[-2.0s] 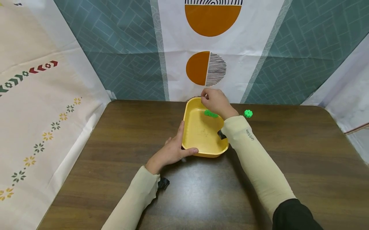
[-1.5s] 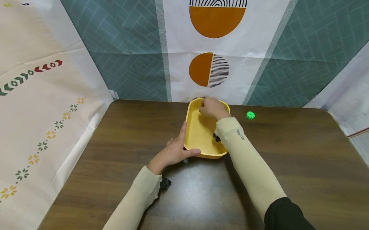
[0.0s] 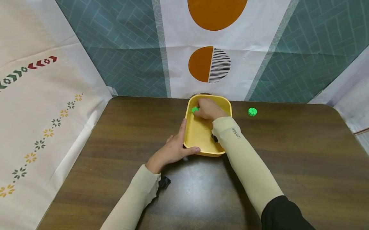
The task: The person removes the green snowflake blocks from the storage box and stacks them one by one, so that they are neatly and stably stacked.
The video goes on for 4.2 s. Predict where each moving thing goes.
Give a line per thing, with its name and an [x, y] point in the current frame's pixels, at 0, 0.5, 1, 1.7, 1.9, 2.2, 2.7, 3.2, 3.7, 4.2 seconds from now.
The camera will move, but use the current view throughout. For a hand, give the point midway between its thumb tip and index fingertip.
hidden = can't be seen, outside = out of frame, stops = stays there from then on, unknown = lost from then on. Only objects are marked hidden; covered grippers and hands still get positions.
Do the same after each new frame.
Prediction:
green snowflake block: [195, 110] [195, 107] [195, 106] [196, 106] [196, 107] [196, 108] [196, 106] [193, 99] [190, 101] [189, 101]
right hand: [195, 112] [194, 108] [193, 107] [194, 108] [194, 108] [195, 109] [196, 109] [192, 99] [189, 102] [189, 103]

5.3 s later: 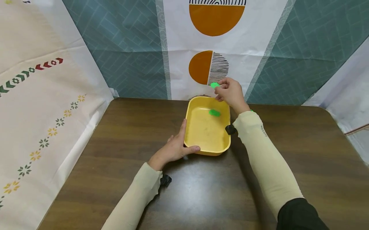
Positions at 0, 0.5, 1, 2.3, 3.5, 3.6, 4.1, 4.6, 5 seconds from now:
green snowflake block: [215, 85] [235, 93] [252, 106] [251, 111] stops
right hand: [215, 86] [235, 94] [252, 107] [250, 113] [253, 109] [255, 107] [246, 97] [223, 90] [205, 95]

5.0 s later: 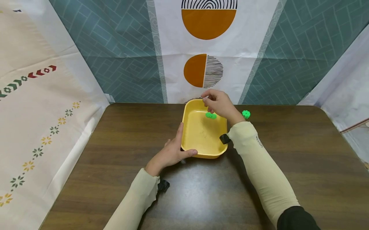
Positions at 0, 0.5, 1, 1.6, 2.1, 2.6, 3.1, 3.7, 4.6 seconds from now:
green snowflake block: [209, 115] hidden hidden [194, 119] [193, 119] [192, 120] [193, 120] [189, 123] [190, 116]
right hand: [200, 98] [194, 107] [201, 114] [193, 114] [193, 119] [192, 121] [193, 121] [191, 123] [187, 115]

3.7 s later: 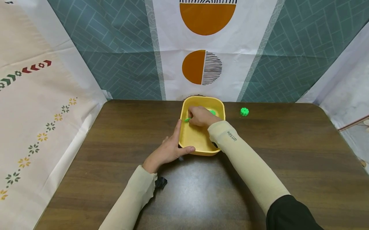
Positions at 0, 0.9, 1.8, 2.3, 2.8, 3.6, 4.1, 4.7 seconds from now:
green snowflake block: [187, 120] [188, 113] [189, 107] [188, 107] [188, 105] [185, 107] [197, 92] [212, 100]
right hand: [189, 120] [186, 112] [188, 107] [186, 107] [186, 106] [184, 109] [197, 94] [213, 101]

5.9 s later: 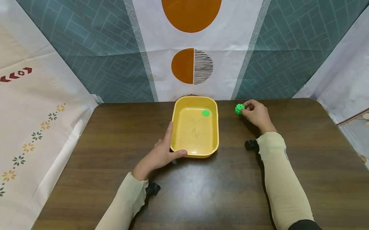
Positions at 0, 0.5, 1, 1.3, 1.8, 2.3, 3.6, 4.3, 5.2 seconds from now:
green snowflake block: [206, 113] [206, 113] [206, 113] [206, 113] [206, 113] [206, 113] [206, 113] [186, 115] [183, 117]
right hand: [241, 108] [241, 109] [241, 109] [240, 109] [241, 109] [242, 103] [184, 108] [185, 115] [184, 117]

